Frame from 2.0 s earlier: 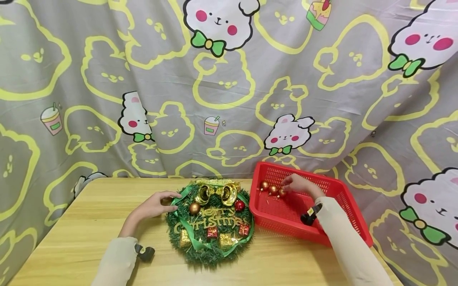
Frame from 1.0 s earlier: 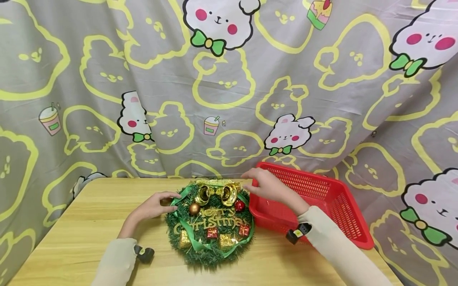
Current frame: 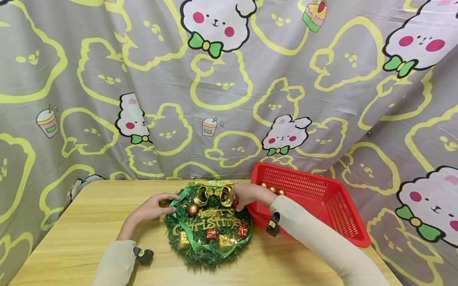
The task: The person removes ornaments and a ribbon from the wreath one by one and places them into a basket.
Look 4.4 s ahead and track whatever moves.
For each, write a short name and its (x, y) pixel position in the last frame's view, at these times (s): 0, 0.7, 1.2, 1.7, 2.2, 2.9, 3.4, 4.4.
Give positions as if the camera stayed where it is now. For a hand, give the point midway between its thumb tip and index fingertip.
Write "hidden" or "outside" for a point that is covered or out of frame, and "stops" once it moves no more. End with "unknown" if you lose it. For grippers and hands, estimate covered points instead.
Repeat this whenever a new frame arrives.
shiny red ball ornament: (236, 205) (235, 207) (232, 207) (227, 205) (230, 188) (258, 168) (269, 172) (269, 186)
right hand: (235, 209) (235, 211) (230, 213) (224, 209) (227, 190) (259, 168) (269, 173) (265, 188)

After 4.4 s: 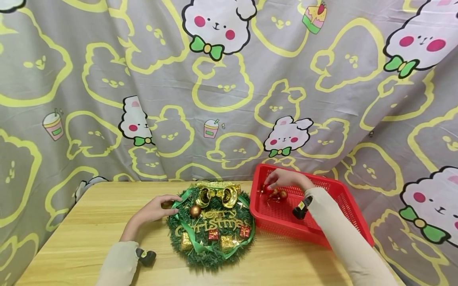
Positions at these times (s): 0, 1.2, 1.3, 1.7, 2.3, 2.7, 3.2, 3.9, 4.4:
shiny red ball ornament: (270, 188) (266, 195) (266, 195) (266, 196) (266, 196) (264, 201) stops
right hand: (267, 189) (265, 196) (266, 196) (266, 196) (266, 196) (266, 193) (265, 192) (255, 178) (226, 174)

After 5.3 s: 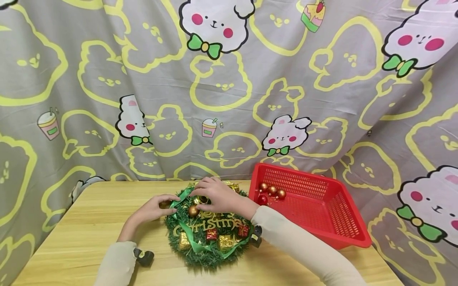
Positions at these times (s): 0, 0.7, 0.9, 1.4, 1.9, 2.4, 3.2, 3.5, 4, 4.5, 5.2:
gold ball ornament: (193, 211) (194, 211) (193, 211) (193, 213) (194, 212) (196, 212) (203, 208) (210, 206) (225, 200) (243, 189) (262, 184)
right hand: (192, 204) (190, 214) (190, 216) (190, 217) (192, 217) (193, 217) (201, 213) (207, 211) (222, 203) (241, 193) (262, 185)

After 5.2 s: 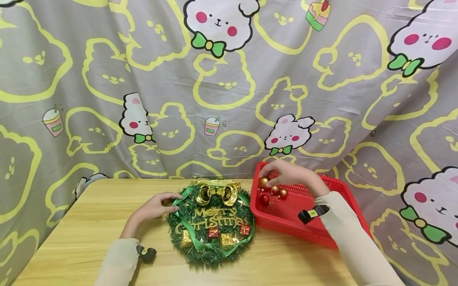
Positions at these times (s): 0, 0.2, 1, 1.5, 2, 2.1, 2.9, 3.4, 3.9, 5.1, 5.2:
gold ball ornament: (264, 183) (268, 183) (275, 189) (274, 191) (272, 191) (272, 191) (272, 194) (272, 194) (274, 195) stops
right hand: (264, 184) (269, 183) (275, 191) (272, 192) (272, 192) (271, 192) (270, 194) (269, 195) (269, 194) (267, 187) (265, 185)

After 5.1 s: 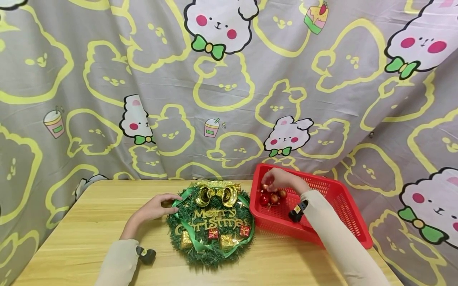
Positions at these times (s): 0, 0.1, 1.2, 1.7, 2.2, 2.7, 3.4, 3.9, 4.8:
green satin ribbon: (186, 195) (186, 195) (186, 195) (186, 195) (186, 194) (186, 194) (187, 194) (192, 187) (199, 181)
right hand: (266, 188) (265, 187) (221, 177) (215, 182) (214, 187) (214, 189) (216, 185) (214, 181) (214, 170)

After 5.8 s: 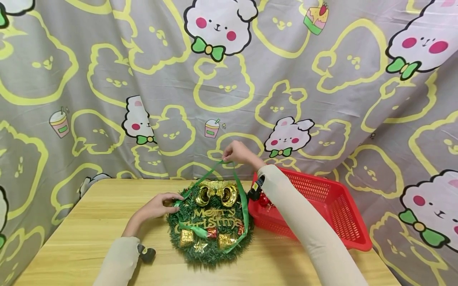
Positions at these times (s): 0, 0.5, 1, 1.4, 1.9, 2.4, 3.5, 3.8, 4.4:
green satin ribbon: (208, 173) (212, 172) (216, 167) (215, 161) (214, 152) (222, 142) (261, 150) (280, 159) (305, 159)
right hand: (223, 161) (230, 161) (233, 153) (229, 142) (229, 130) (240, 122) (295, 121) (315, 123) (346, 128)

